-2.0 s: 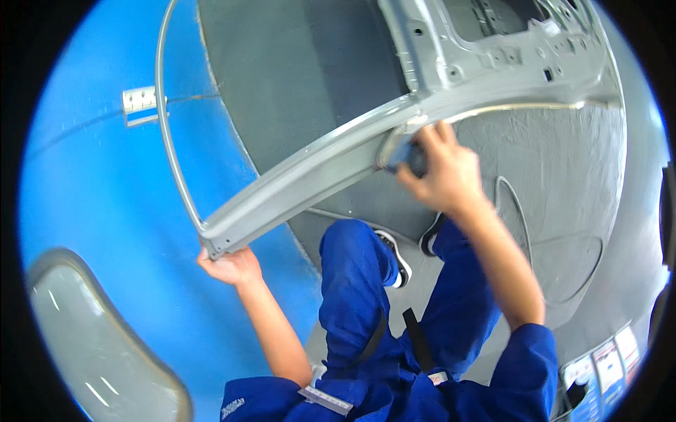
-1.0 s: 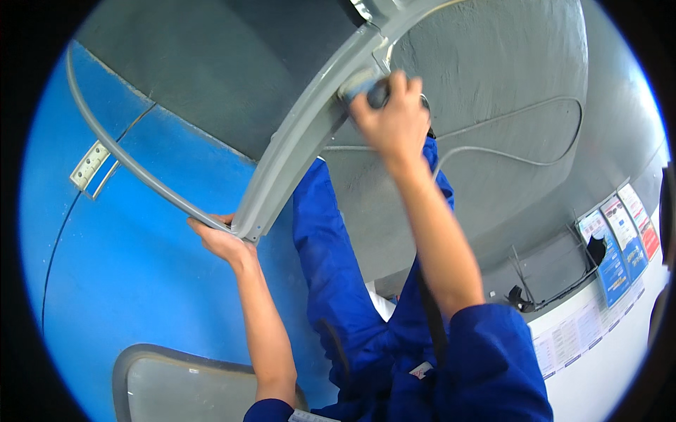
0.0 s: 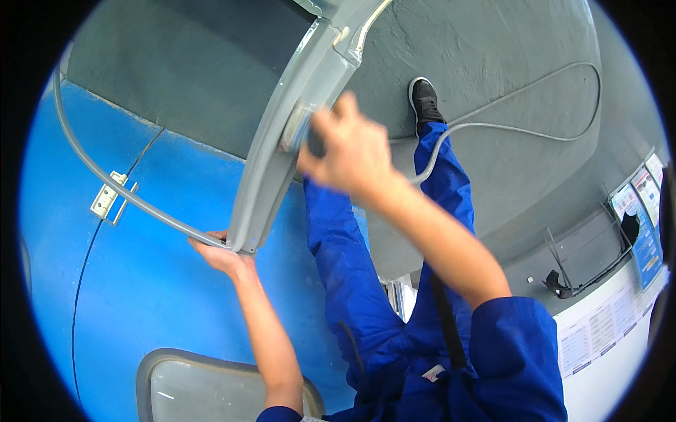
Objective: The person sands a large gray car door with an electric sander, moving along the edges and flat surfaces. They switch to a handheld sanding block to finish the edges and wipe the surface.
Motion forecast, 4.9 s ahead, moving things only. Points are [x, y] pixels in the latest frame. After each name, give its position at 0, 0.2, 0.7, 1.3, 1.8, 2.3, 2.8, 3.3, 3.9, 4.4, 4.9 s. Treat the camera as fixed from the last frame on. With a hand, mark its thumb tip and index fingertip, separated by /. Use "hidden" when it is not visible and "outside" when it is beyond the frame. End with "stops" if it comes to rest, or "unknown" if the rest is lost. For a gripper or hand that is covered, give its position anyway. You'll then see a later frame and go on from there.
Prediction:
blue and black handheld sander with hose: [304, 131] [345, 52] [279, 239] [304, 195] [296, 218] [302, 203] [327, 151] [338, 132] [357, 97] [360, 82] [365, 67]
large gray car door: [306, 79] [288, 95] [277, 136] [270, 164] [266, 182] [272, 172] [272, 165] [279, 150] [289, 130] [287, 115] [293, 102]
left hand: [185, 239]/[210, 238] [182, 236]/[207, 238] [184, 238]/[211, 236] [189, 238]/[217, 222] [192, 236]/[215, 220] [191, 237]/[212, 222] [192, 239]/[213, 225] [194, 240]/[218, 230] [196, 237]/[218, 235] [194, 238]/[216, 245] [191, 241]/[214, 247]
right hand: [307, 156]/[316, 126] [333, 78]/[354, 49] [282, 260]/[285, 243] [300, 213]/[311, 195] [294, 230]/[302, 212] [298, 220]/[309, 202] [320, 164]/[339, 144] [333, 146]/[349, 126] [350, 110]/[369, 94] [351, 98]/[369, 81] [354, 88]/[373, 69]

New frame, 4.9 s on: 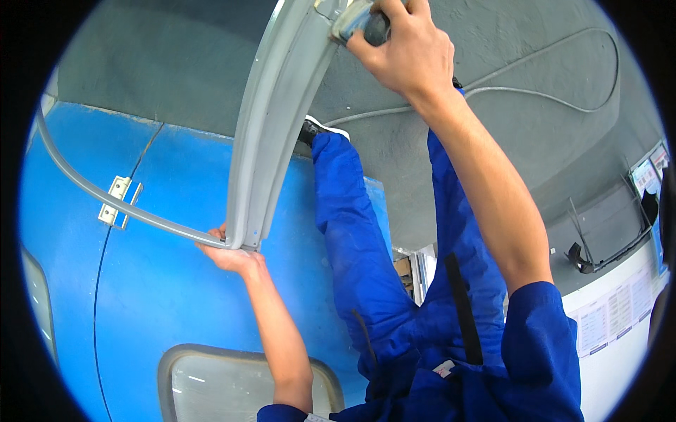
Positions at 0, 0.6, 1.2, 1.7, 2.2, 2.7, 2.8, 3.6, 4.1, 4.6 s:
blue and black handheld sander with hose: [361, 22] [360, 5] [363, 76] [359, 93] [356, 67] [347, 88] [360, 57] [346, 81] [399, 5] [393, 0]
large gray car door: [287, 74] [289, 58] [291, 60] [307, 50] [311, 40] [316, 36] [314, 39] [307, 48] outside outside
left hand: [193, 239]/[218, 242] [193, 241]/[217, 247] [192, 241]/[217, 246] [199, 235]/[222, 230] [205, 229]/[234, 216] [207, 230]/[238, 213] [207, 230]/[238, 214] [209, 226]/[232, 214] [196, 235]/[202, 225] outside
right hand: [351, 47]/[372, 24] [349, 26]/[376, 6] [355, 60]/[387, 68] [387, 69]/[403, 98] [379, 27]/[413, 67] [362, 46]/[404, 74] [380, 19]/[420, 53] [372, 47]/[403, 79] outside outside/[414, 1]

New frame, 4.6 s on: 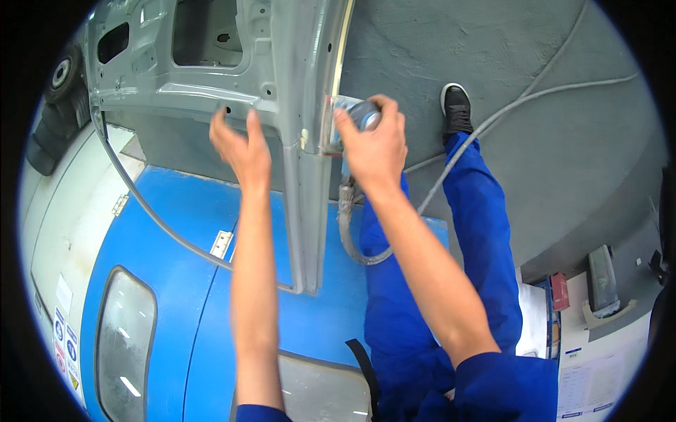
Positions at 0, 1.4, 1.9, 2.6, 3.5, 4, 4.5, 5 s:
blue and black handheld sander with hose: [351, 120] outside outside outside [333, 15] [333, 62] [328, 59] [336, 60]
large gray car door: [248, 79] [233, 28] [231, 23] [229, 13] [235, 25] [232, 39] [235, 31] [239, 23]
left hand: [251, 116]/[221, 112] [244, 41]/[259, 70] [246, 49]/[257, 65] [243, 50]/[257, 82] [237, 44]/[253, 77] [242, 38]/[258, 65] [239, 36]/[254, 69] [237, 40]/[248, 76]
right hand: [338, 112]/[375, 100] outside outside outside [316, 17]/[349, 3] [315, 73]/[348, 58] [311, 70]/[341, 58] [336, 57]/[355, 53]

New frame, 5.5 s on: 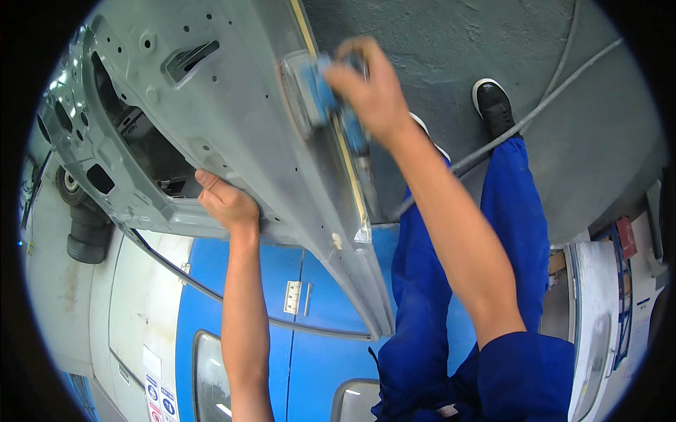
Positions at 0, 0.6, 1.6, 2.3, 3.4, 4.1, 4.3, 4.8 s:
blue and black handheld sander with hose: [319, 92] [309, 95] [292, 17] outside [285, 50] [307, 66] outside [333, 129]
large gray car door: [211, 121] [200, 115] [164, 65] [176, 70] [199, 105] [196, 105] [196, 106] [227, 120]
left hand: [195, 172]/[233, 173] [191, 178]/[228, 170] [208, 188]/[239, 186] [200, 192]/[235, 191] [197, 194]/[232, 193] [195, 193]/[230, 191] [196, 190]/[232, 193] [190, 179]/[220, 190]
right hand: [325, 77]/[338, 61] [316, 84]/[333, 61] [289, 12]/outside outside [289, 72]/[299, 17] [307, 77]/[318, 35] outside [336, 139]/[345, 103]

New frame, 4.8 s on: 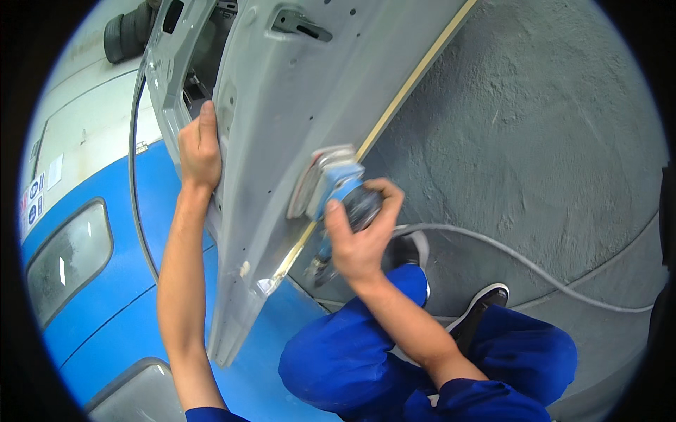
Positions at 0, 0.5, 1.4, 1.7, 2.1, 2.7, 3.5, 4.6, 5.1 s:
blue and black handheld sander with hose: [337, 192] [385, 109] [478, 43] [519, 6] [489, 31] [522, 38] hidden hidden outside
large gray car door: [280, 95] [269, 136] [289, 110] [279, 127] [308, 83] hidden hidden hidden hidden
left hand: [207, 102]/[217, 136] [212, 84]/[220, 103] [296, 310]/[303, 271] [279, 296]/[280, 244] [274, 279]/[282, 246] unknown
right hand: [330, 202]/[367, 183] [394, 108]/[430, 100] [468, 48]/outside [506, 2]/outside [481, 41]/outside [504, 7]/outside unknown

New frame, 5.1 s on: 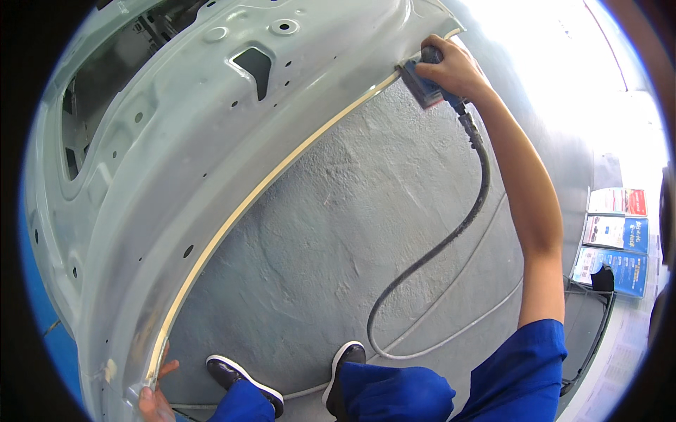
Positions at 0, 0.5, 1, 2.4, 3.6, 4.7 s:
blue and black handheld sander with hose: [425, 79] [426, 74] [337, 106] [210, 233] [127, 391] [136, 372]
large gray car door: hidden hidden hidden [90, 277] [69, 318] [72, 293]
right hand: [419, 70]/[422, 49] [418, 70]/[431, 40] [329, 102]/[341, 57] [207, 248]/[215, 181] [127, 409]/[119, 355] [136, 387]/[127, 337]

